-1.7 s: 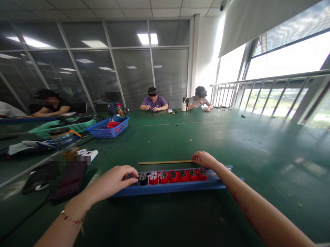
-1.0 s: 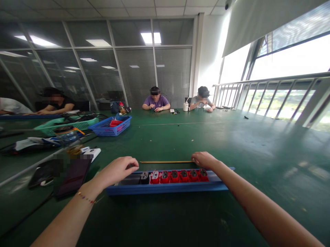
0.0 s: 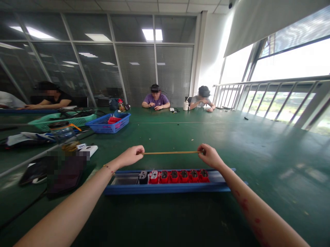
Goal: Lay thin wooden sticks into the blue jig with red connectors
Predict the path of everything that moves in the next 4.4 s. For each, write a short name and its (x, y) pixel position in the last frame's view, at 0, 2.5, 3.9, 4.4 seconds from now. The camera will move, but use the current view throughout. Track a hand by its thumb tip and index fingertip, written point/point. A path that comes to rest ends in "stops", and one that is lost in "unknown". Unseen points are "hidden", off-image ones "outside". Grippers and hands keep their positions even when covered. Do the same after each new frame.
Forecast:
thin wooden stick: (171, 152) (176, 171) (173, 172) (174, 172)
thin wooden stick: (171, 152) (176, 172) (173, 173) (173, 173)
thin wooden stick: (171, 153) (176, 173) (173, 174) (174, 174)
left hand: (143, 156)/(144, 157) (142, 167)/(144, 169) stops
right hand: (201, 154)/(198, 153) (254, 231)/(222, 210) (204, 168)/(212, 178) (204, 165)/(212, 177)

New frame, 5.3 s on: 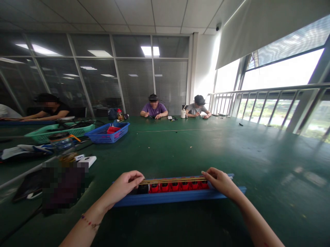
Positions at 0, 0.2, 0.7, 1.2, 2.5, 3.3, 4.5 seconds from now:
thin wooden stick: (174, 178) (175, 178) (175, 177) (182, 166) (166, 171) stops
thin wooden stick: (174, 180) (175, 180) (175, 179) (177, 179) (172, 176) (166, 173) (165, 174)
thin wooden stick: (174, 181) (174, 181) (175, 182) (177, 181) (168, 182) (168, 182) (166, 167)
left hand: (144, 177)/(145, 181) (145, 177)/(146, 180) (143, 177)/(145, 180) (143, 177)/(145, 175) (135, 175)/(136, 175) (142, 175)/(141, 176) (131, 166)/(131, 167)
right hand: (204, 173)/(207, 180) (203, 173)/(210, 184) (206, 171)/(208, 177) (215, 157)/(215, 165) (197, 168)/(193, 169) (193, 170)/(192, 170) (192, 161)/(193, 166)

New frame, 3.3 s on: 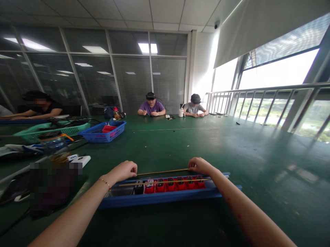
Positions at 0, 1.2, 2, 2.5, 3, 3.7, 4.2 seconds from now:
thin wooden stick: (162, 172) (160, 172) (162, 171) (164, 170) (161, 171) (164, 170) (167, 165)
thin wooden stick: (162, 173) (160, 173) (162, 172) (164, 171) (161, 172) (164, 172) (167, 165)
thin wooden stick: (164, 182) (161, 167) (162, 174) (164, 172) (161, 173) (164, 172) (166, 166)
left hand: (138, 175)/(137, 176) (125, 166)/(125, 167) (135, 175)/(135, 176) (141, 172)/(139, 175) (134, 185)/(133, 190) (133, 174)/(140, 172) (138, 169)/(139, 170)
right hand: (189, 170)/(189, 169) (189, 160)/(190, 165) (188, 170)/(189, 168) (190, 171)/(191, 170) (190, 170)/(191, 170) (193, 170)/(189, 170) (195, 164)/(192, 163)

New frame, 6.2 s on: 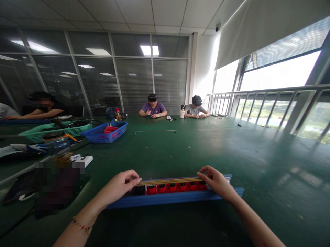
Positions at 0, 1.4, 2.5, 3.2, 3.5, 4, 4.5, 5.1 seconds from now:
thin wooden stick: (170, 179) (171, 179) (183, 166) (167, 168) stops
thin wooden stick: (170, 180) (171, 180) (175, 180) (175, 180) (175, 181) (172, 177) (167, 172) (168, 172)
left hand: (141, 179)/(139, 182) (141, 179)/(142, 182) (141, 179)/(142, 180) (139, 181)/(141, 181) (137, 182)/(139, 183) (135, 175)/(136, 176) (139, 174)/(138, 175) (151, 179)/(149, 181)
right hand: (200, 174)/(200, 174) (201, 175)/(201, 177) (221, 159)/(223, 170) (198, 168)/(195, 168) (200, 170)/(195, 170) (199, 171)/(195, 170) (196, 167)/(194, 166) (197, 171)/(195, 170)

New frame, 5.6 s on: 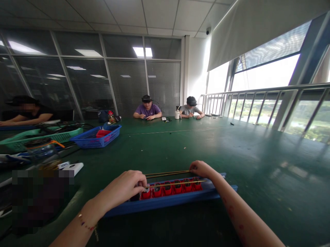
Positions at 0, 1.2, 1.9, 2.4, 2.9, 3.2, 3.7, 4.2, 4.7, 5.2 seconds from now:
thin wooden stick: (162, 172) (161, 175) (168, 172) (164, 179) (164, 182) (165, 182) (166, 182) (169, 175) (171, 170) (160, 173)
thin wooden stick: (162, 174) (161, 175) (168, 173) (164, 181) (164, 184) stops
thin wooden stick: (168, 184) (161, 176) (168, 174) (164, 182) (164, 185) (165, 185) (166, 184) (169, 185) (168, 185) (163, 185)
left hand: (145, 188)/(145, 191) (131, 180)/(136, 179) (138, 175)/(139, 173) (137, 181)/(132, 189) (135, 183)/(132, 189) (136, 183)/(133, 188) (135, 183)/(134, 189) (136, 183)/(135, 188) (135, 183)/(136, 186) (127, 187)/(128, 192)
right hand: (192, 171)/(190, 171) (191, 173)/(187, 172) (197, 172)/(194, 169) (191, 172)/(196, 175) (191, 172)/(194, 175) (191, 172)/(193, 177) (194, 175)/(202, 182) (200, 165)/(204, 172) (201, 161)/(203, 167) (193, 170)/(189, 171)

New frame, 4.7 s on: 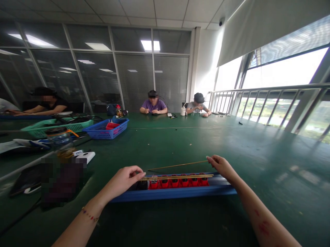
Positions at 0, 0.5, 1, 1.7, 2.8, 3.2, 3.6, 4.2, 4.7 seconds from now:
thin wooden stick: (178, 165) (166, 167) stops
thin wooden stick: (176, 176) (174, 176) (171, 172) (166, 170) stops
left hand: (145, 173)/(145, 176) (138, 176)/(138, 181) (135, 167)/(135, 169) (143, 171)/(141, 172) unknown
right hand: (208, 158)/(210, 164) (199, 167)/(195, 167) (200, 167)/(195, 167) (195, 171)/(193, 168) (197, 168)/(195, 169) (197, 168)/(195, 169) (196, 167)/(195, 168) (196, 169)/(193, 167) (197, 168)/(194, 169)

